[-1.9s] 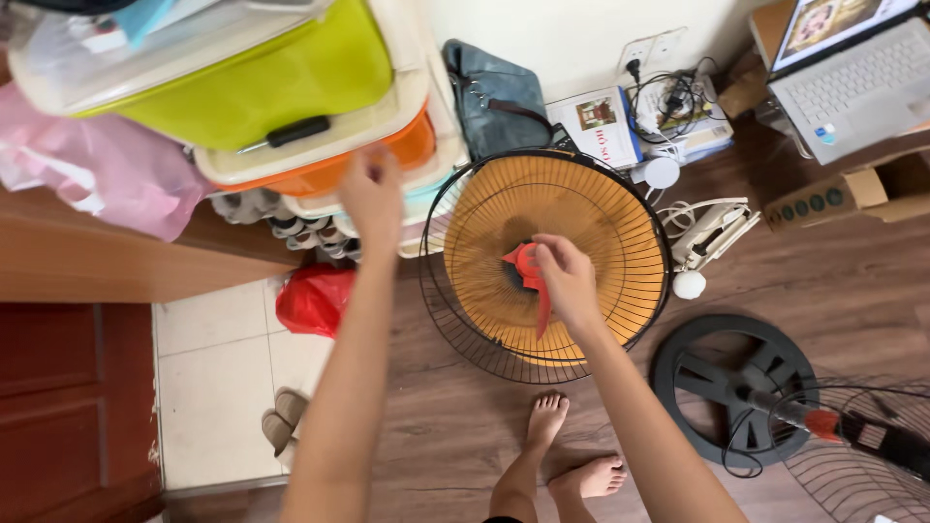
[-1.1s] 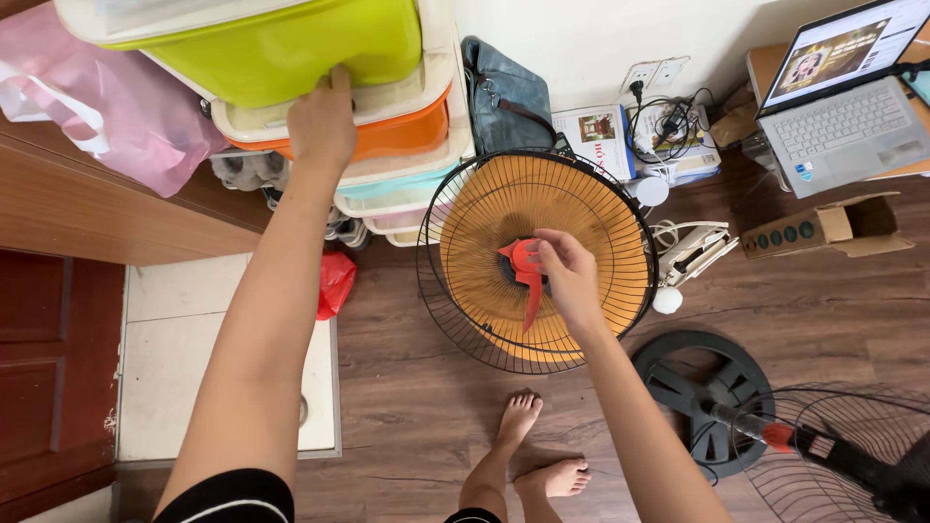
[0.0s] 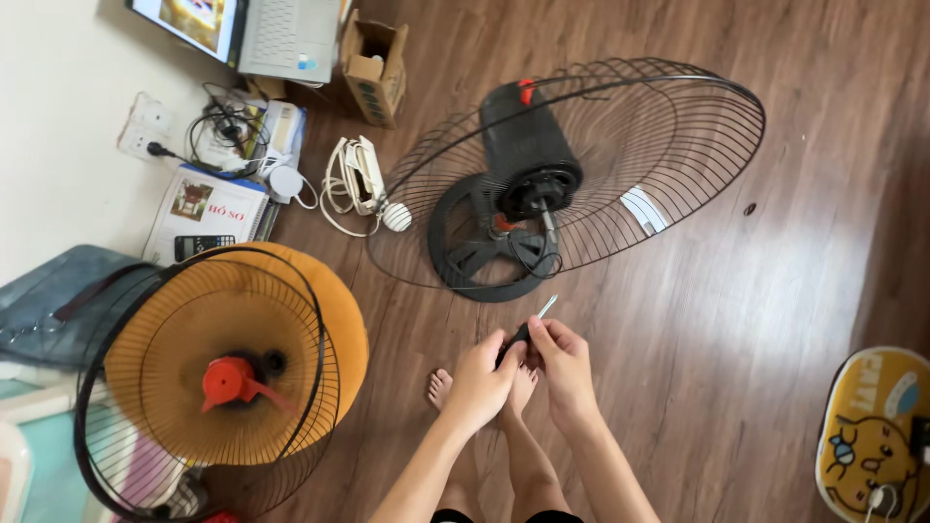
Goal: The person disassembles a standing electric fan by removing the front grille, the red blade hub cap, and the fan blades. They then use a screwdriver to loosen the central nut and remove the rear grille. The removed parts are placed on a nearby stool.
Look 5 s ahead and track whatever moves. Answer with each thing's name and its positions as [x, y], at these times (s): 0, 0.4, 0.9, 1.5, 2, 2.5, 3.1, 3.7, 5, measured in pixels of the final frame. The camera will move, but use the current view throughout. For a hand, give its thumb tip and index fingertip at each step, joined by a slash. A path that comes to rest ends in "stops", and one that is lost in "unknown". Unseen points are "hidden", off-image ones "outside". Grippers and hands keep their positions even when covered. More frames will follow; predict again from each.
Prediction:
black-handled screwdriver: [523, 333] [539, 299] [548, 272] [539, 272] [520, 216] [539, 202] [496, 147] [537, 148] [689, 144]
black standing fan: [526, 182] [526, 182] [526, 182] [504, 196] [504, 184] [507, 194] [514, 195] [523, 194] [510, 227]
black wire rear grille: [589, 171] [589, 171] [589, 171] [582, 169] [581, 164] [575, 178] [585, 175] [593, 175] [644, 195]
left hand: [519, 347]/[511, 351] [536, 315]/[535, 331] [545, 286]/[553, 300] [539, 283]/[546, 292] [533, 212]/[523, 230] [534, 164]/[513, 150] [506, 125]/[491, 131] [548, 141]/[527, 155] [657, 163]/[676, 91]
right hand: [535, 322]/[521, 333] [650, 264]/[634, 271] [744, 177]/[803, 150] [740, 205]/[729, 204] [572, 192]/[568, 214] [540, 207]/[542, 227] [538, 200]/[532, 213] [549, 204]/[523, 232] [537, 223]/[554, 229]

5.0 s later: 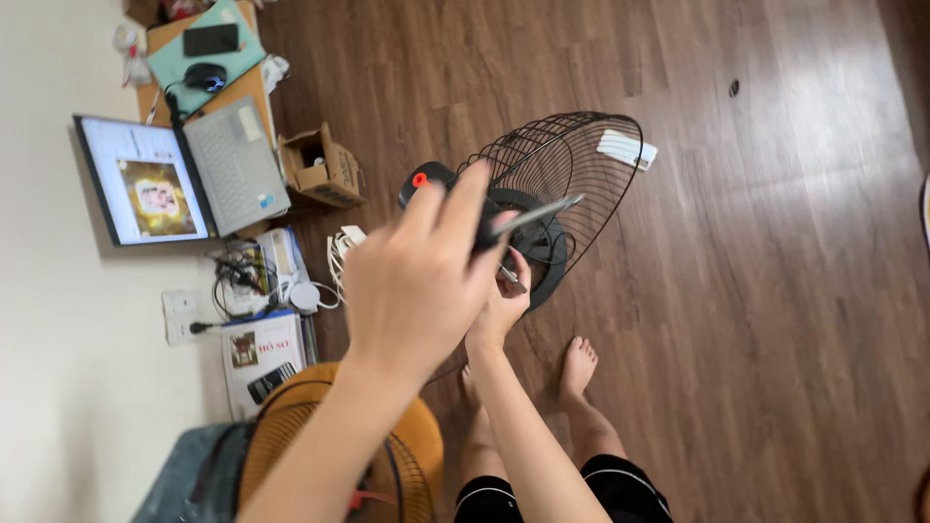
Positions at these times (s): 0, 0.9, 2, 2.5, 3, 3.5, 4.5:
black-handled screwdriver: [509, 225] [498, 212] [471, 195] [427, 177] [433, 181] [461, 201] [479, 215]
black standing fan: [487, 232] [506, 259] [503, 240] [492, 242] [450, 229] [408, 182] [429, 181]
black wire rear grille: [552, 196] [534, 214] [512, 193] [504, 186] [477, 178] [516, 168] [523, 156]
left hand: [508, 228]/[483, 167] [482, 230]/[488, 173] [472, 210]/[469, 154] [442, 209]/[447, 149] [433, 201]/[440, 140] [447, 211]/[466, 142] [457, 222]/[478, 135]
right hand: [486, 254]/[507, 245] [484, 248]/[487, 243] [487, 240]/[498, 248] [478, 245]/[495, 248] [523, 225]/[502, 256] [477, 215]/[473, 261] [475, 246]/[474, 254]

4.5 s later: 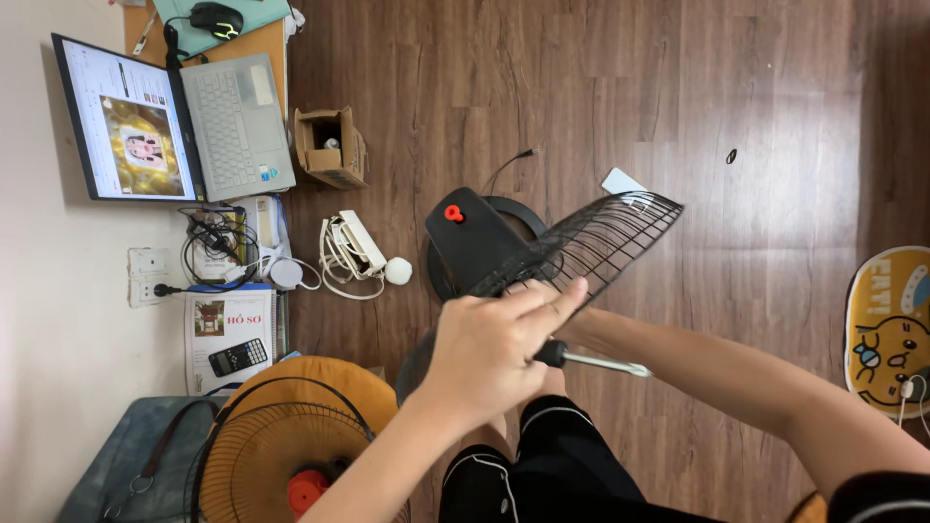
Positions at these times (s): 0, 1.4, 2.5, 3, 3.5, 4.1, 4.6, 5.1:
black-handled screwdriver: [570, 357] [482, 347] [461, 346] [466, 340] [457, 342] [462, 332] [471, 341] [462, 310]
black standing fan: [482, 250] [483, 292] [481, 290] [481, 293] [488, 297] [494, 297] [492, 282] [491, 274]
black wire rear grille: [581, 254] [499, 268] [481, 268] [485, 283] [480, 286] [490, 282] [496, 259] [497, 253]
left hand: [539, 348]/[587, 284] [498, 335]/[509, 337] [485, 325]/[484, 337] [489, 325]/[488, 330] [469, 325]/[479, 326] [474, 320]/[481, 316] [482, 339]/[483, 339] [473, 310]/[456, 311]
right hand: [496, 300]/[491, 303] [578, 294]/[558, 297] [567, 305]/[561, 289] [523, 276]/[540, 248] [523, 273]/[543, 251] [507, 298]/[547, 264] [507, 286]/[551, 269] [506, 276]/[546, 256]

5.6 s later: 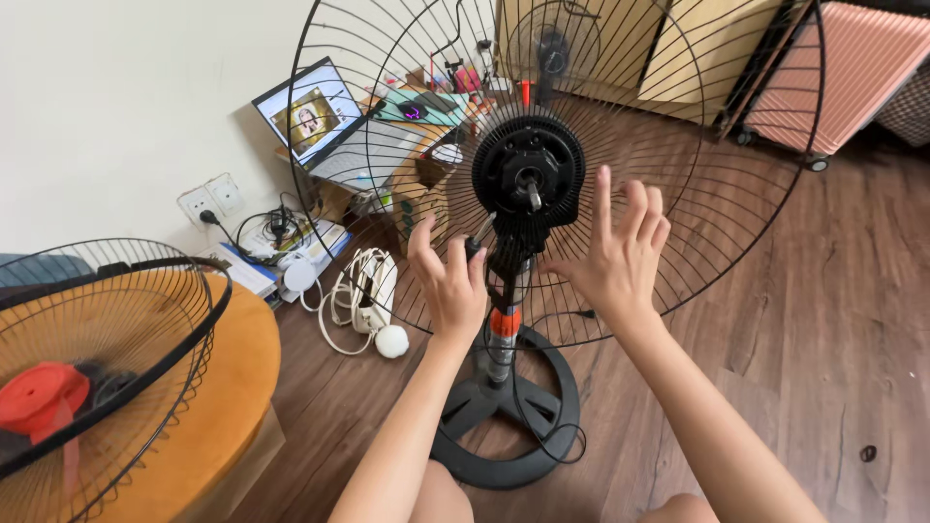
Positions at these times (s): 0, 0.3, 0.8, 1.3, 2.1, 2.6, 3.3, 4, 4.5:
black-handled screwdriver: [478, 238] [480, 245] [474, 242] [490, 207] [497, 209] [501, 240] [508, 281] [483, 240] [490, 229]
black standing fan: [523, 203] [528, 207] [536, 213] [532, 220] [526, 222] [522, 223] stops
black wire rear grille: [545, 145] [552, 151] [563, 157] [556, 175] [544, 174] [540, 182] [541, 182] [556, 198] [553, 203]
left hand: [486, 247]/[467, 245] [485, 252]/[468, 247] [482, 248]/[465, 238] [486, 227]/[473, 225] [494, 232]/[481, 217] [495, 260]/[484, 255] [499, 293]/[491, 274] [512, 237]/[469, 208] [519, 233]/[471, 206]
right hand: [541, 269]/[605, 167] [547, 276]/[607, 189] [542, 279]/[615, 201] [544, 284]/[609, 199] [536, 287]/[599, 205] [537, 286]/[599, 203] [534, 286]/[594, 212] [519, 296]/[571, 234] [520, 299]/[555, 242]

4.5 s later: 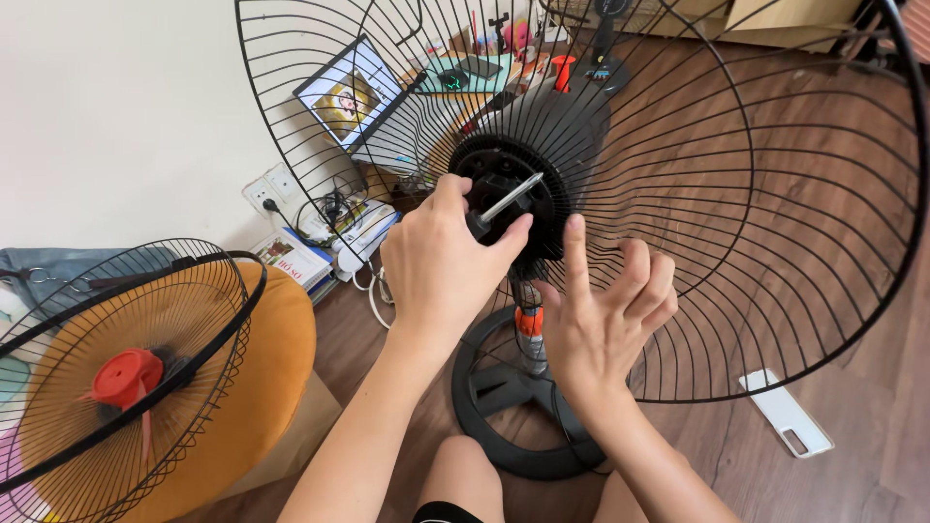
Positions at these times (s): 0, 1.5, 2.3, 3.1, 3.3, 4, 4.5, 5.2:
black-handled screwdriver: [491, 214] [462, 211] [506, 228] [510, 202] [505, 181] [485, 149] [450, 241] [529, 390]
black standing fan: [530, 196] [540, 204] [552, 196] [544, 171] [558, 154] [578, 147] [590, 178] [577, 157]
black wire rear grille: [574, 174] [578, 156] [572, 146] [583, 118] [583, 97] [471, 85] [464, 116] [490, 129]
left hand: [525, 218]/[468, 188] [490, 209]/[481, 221] [539, 224]/[518, 241] [537, 194]/[510, 218] [534, 179]/[511, 195] [498, 166]/[505, 165] [450, 232]/[465, 220] [553, 390]/[551, 405]
right hand: [539, 286]/[573, 224] [892, 168]/[878, 119] [861, 133]/[844, 104] [880, 178]/[874, 135] [844, 212]/[857, 163] [418, 294]/[484, 228] [423, 314]/[494, 262] [648, 206]/[649, 187]

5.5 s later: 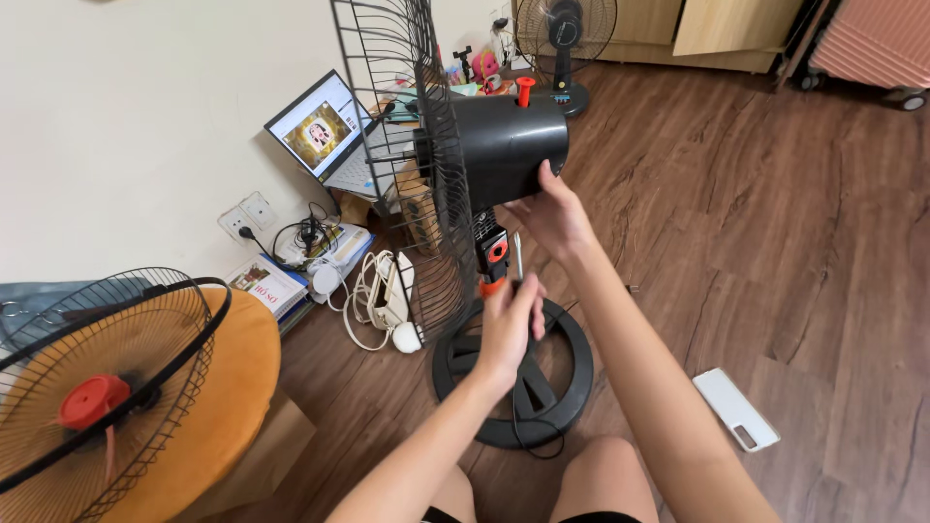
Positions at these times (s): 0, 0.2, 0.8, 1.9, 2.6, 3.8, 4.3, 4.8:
black-handled screwdriver: [519, 279] [504, 236] [422, 251] [554, 335] [427, 124] hidden hidden hidden
black standing fan: [497, 174] [495, 171] [479, 189] [532, 174] [546, 166] [557, 150] [560, 159] [538, 161]
black wire rear grille: [417, 160] [412, 159] [332, 135] [448, 129] [514, 104] [523, 93] [522, 113] [500, 117]
left hand: [532, 280]/[541, 297] [517, 240]/[529, 253] [426, 238]/[440, 250] [562, 348]/[542, 339] [436, 122]/[432, 124] [497, 140]/[505, 98] [512, 127]/[508, 113] [482, 161]/[477, 151]
right hand: [551, 164]/[515, 165] [543, 159]/[510, 149] [491, 219]/[545, 189] [580, 189]/[585, 151] [580, 114]/[605, 78] [604, 153]/[623, 104] [570, 161]/[572, 86] [549, 169]/[527, 94]

